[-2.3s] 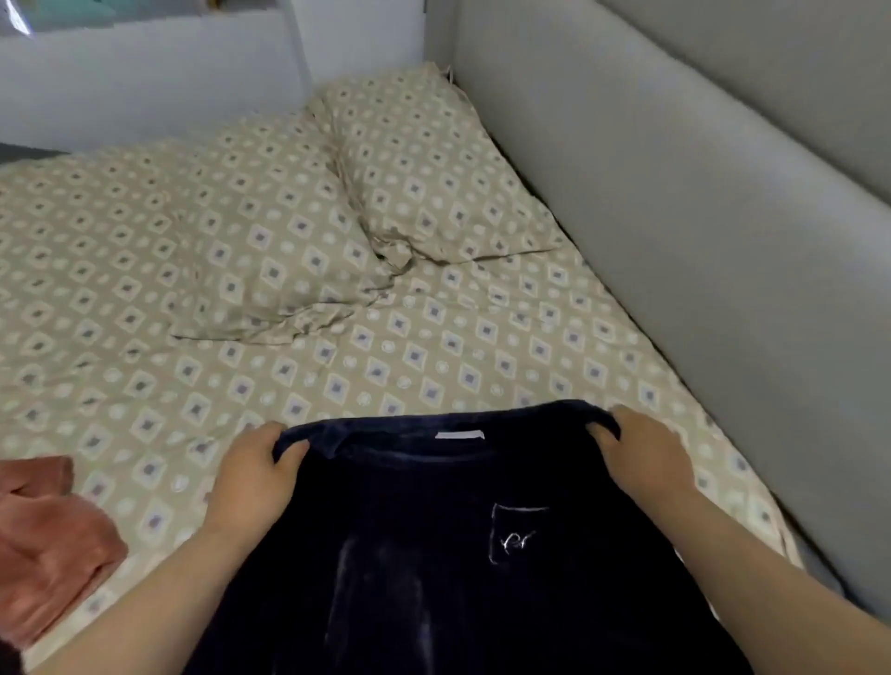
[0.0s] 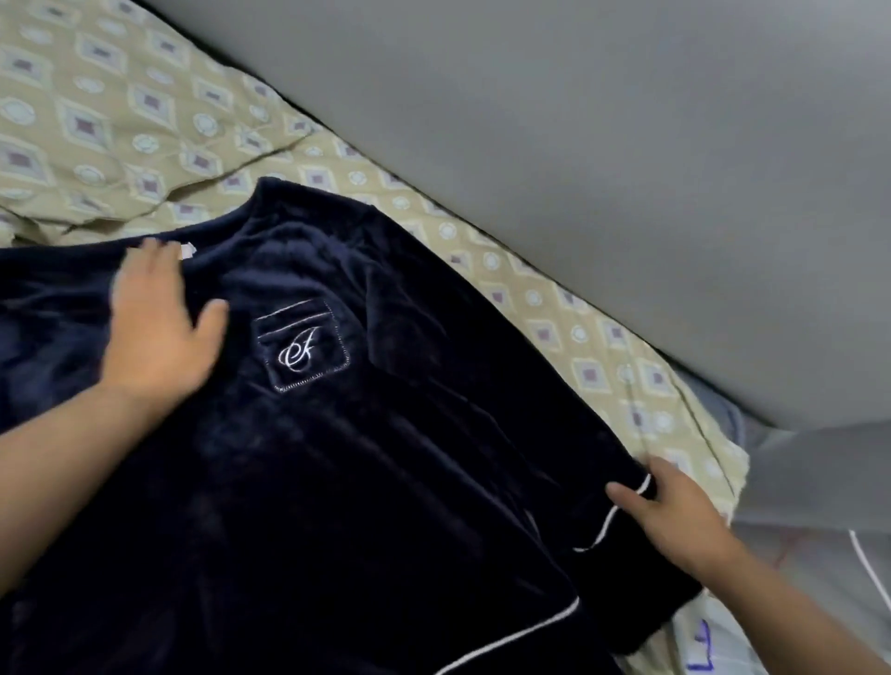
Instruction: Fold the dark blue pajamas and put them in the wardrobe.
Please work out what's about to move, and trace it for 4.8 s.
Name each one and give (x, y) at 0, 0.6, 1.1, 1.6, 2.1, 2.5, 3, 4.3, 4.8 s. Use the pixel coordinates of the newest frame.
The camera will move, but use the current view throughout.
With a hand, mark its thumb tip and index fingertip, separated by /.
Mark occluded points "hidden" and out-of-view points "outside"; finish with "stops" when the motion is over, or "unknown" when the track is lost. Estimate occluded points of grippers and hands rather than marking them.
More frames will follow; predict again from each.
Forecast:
dark blue velvet pajama top: (237, 473) (280, 436) (214, 497) (205, 483) (296, 437) (320, 422) (333, 420) (279, 502) (295, 486)
left hand: (221, 300)/(173, 256) (488, 397)/(450, 334) (136, 310)/(146, 322) (39, 373)/outside (336, 272)/(309, 234) (415, 212)/(391, 229) (418, 195)/(400, 188) (498, 557)/(453, 456) (555, 483)/(525, 490)
right hand: (607, 488)/(617, 479) (665, 439)/(641, 432) (402, 386)/(379, 371) (354, 367)/(381, 334) (460, 321)/(471, 322) (450, 325)/(462, 328) (461, 326)/(461, 327) (577, 524)/(584, 564) (594, 671)/outside

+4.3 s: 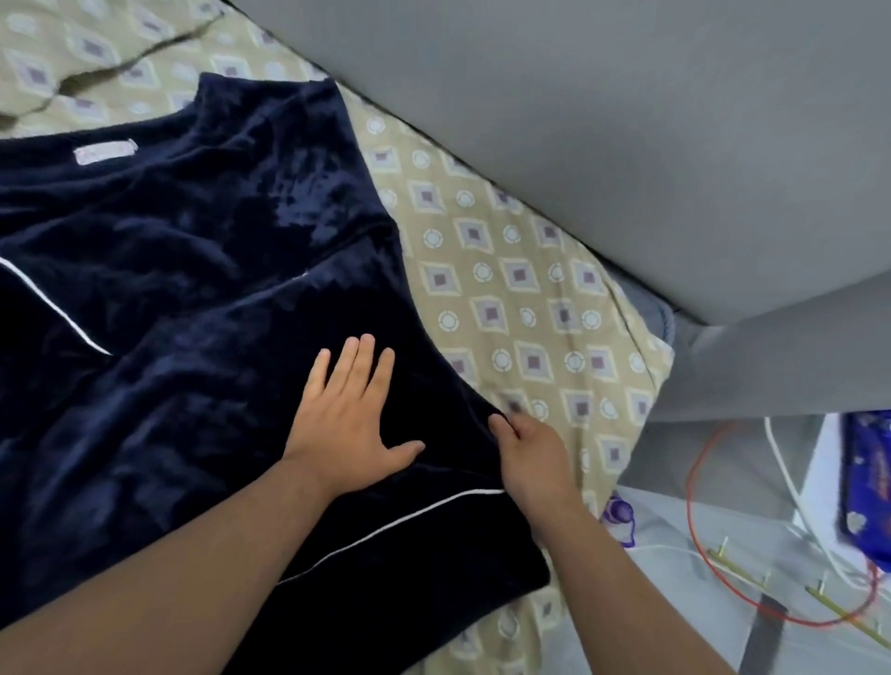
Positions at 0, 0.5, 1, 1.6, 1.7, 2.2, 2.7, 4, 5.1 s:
dark blue velvet pajama top: (195, 390) (202, 370) (179, 414) (139, 415) (117, 407) (101, 364) (150, 345) (109, 386) (38, 374)
left hand: (419, 442)/(382, 354) (475, 374)/(447, 382) (388, 393)/(389, 363) outside outside outside outside outside outside
right hand: (497, 412)/(501, 446) (502, 534)/(494, 542) (479, 474)/(478, 410) (264, 350)/(257, 295) (216, 297)/(209, 239) (191, 301)/(205, 243) (212, 108)/(217, 98) (28, 435)/(50, 378) outside

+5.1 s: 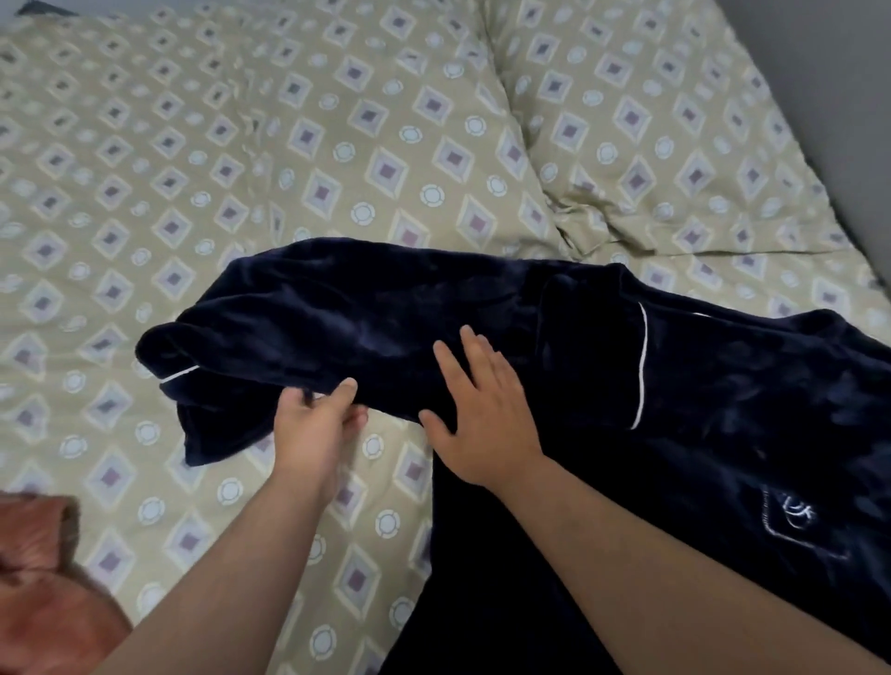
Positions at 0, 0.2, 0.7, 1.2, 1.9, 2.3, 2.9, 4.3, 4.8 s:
dark blue velvet pajama top: (647, 515) (637, 493) (624, 469) (668, 537) (686, 535) (681, 528) (673, 527) (664, 520) (651, 540)
left hand: (352, 382)/(339, 386) (263, 342)/(260, 336) (234, 267)/(220, 227) (562, 288)/(574, 274) (601, 337)/(575, 273) (591, 360)/(569, 287) (583, 370)/(574, 296) (599, 337)/(566, 284) (588, 329)/(565, 278)
right hand: (428, 413)/(444, 345) (427, 413)/(447, 351) (432, 413)/(449, 353) (710, 371)/(671, 370) (798, 408)/(807, 392) (825, 407)/(816, 434) (866, 421)/(859, 401) (835, 428)/(867, 387) (831, 421)/(868, 383)

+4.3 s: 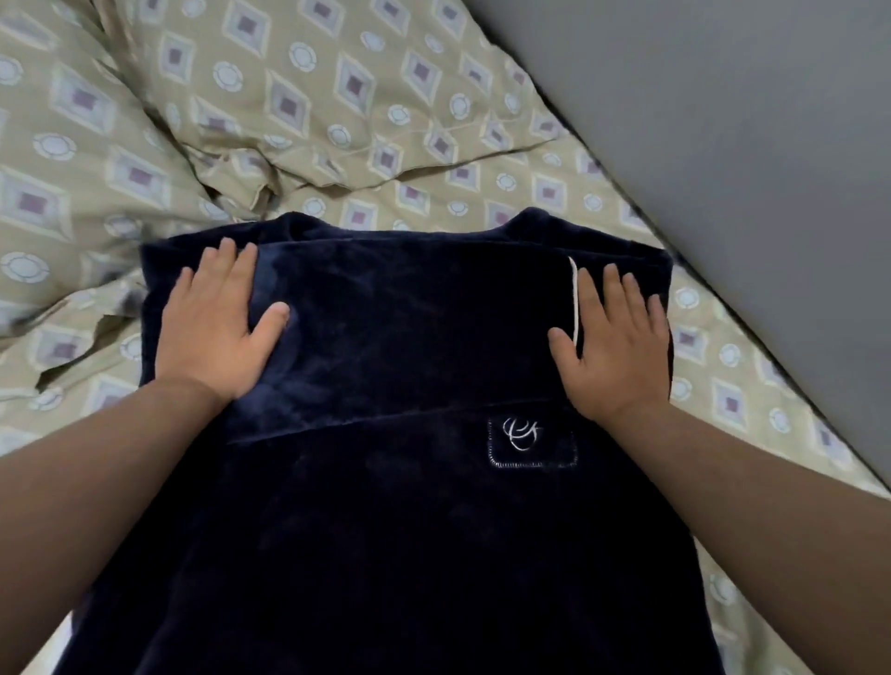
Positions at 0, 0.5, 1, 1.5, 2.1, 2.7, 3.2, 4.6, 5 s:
dark blue velvet pajama top: (404, 487) (409, 509) (406, 585) (399, 588) (373, 444) (391, 370) (393, 450) outside outside
left hand: (282, 303)/(246, 249) (287, 295)/(250, 242) outside/(75, 628) outside outside (110, 398)/(117, 405) (121, 588)/(141, 565) outside outside
right hand: (558, 330)/(588, 276) (554, 324)/(589, 272) (618, 658)/(654, 582) outside (767, 353)/(759, 326) (662, 393)/(669, 399) (657, 529)/(659, 516) outside outside

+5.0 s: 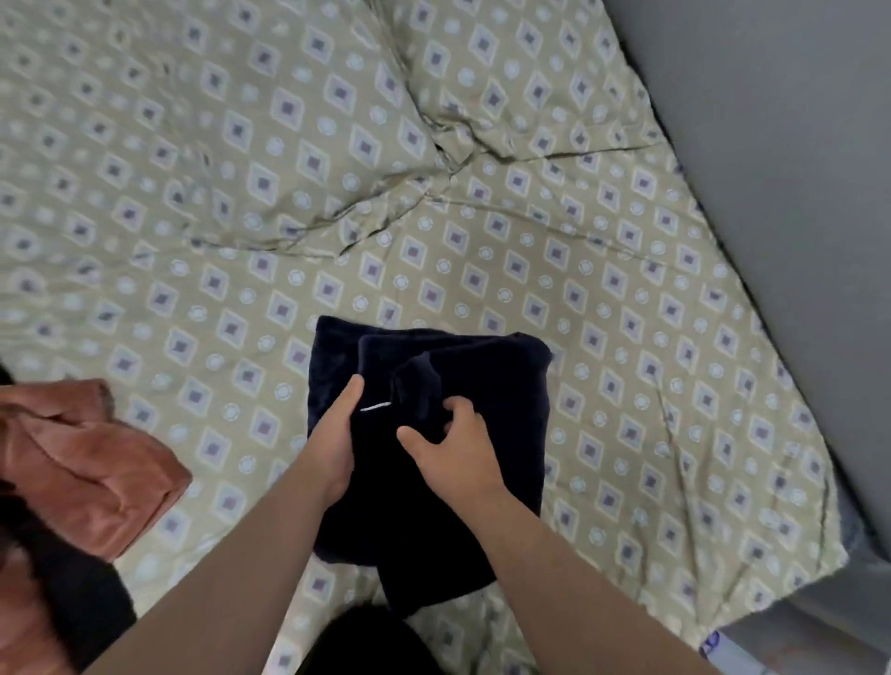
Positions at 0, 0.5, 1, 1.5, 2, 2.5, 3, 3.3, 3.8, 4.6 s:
dark blue velvet pajama top: (425, 459) (412, 448) (405, 448) (395, 441) (402, 442) (402, 441) (398, 440) (398, 442) (399, 445) (404, 480)
left hand: (367, 375)/(403, 387) (331, 363)/(381, 379) (358, 396)/(360, 382) (372, 405)/(362, 366) (377, 406)/(366, 364) (376, 407)/(363, 365) (375, 404)/(364, 362) (376, 405)/(366, 362) (377, 406)/(367, 362) (357, 437)/(366, 443)
right hand: (397, 427)/(439, 399) (361, 420)/(368, 395) (473, 422)/(474, 386) (411, 416)/(422, 369) (414, 414)/(424, 367) (412, 414)/(422, 366) (413, 413)/(424, 368) (414, 413)/(425, 367) (414, 412)/(425, 367) (460, 449)/(472, 436)

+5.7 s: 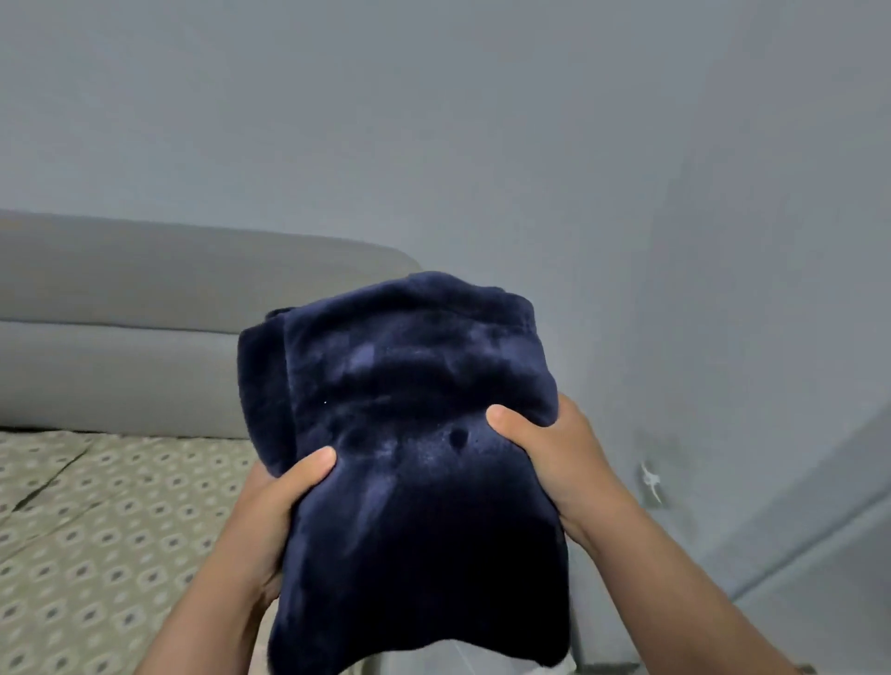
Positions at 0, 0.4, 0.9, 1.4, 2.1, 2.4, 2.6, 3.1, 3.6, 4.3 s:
dark blue velvet pajama top: (418, 473) outside outside hidden hidden hidden hidden hidden hidden hidden
left hand: (335, 460)/(333, 421) (849, 470)/(828, 425) outside outside unknown
right hand: (489, 412)/(492, 386) outside outside unknown

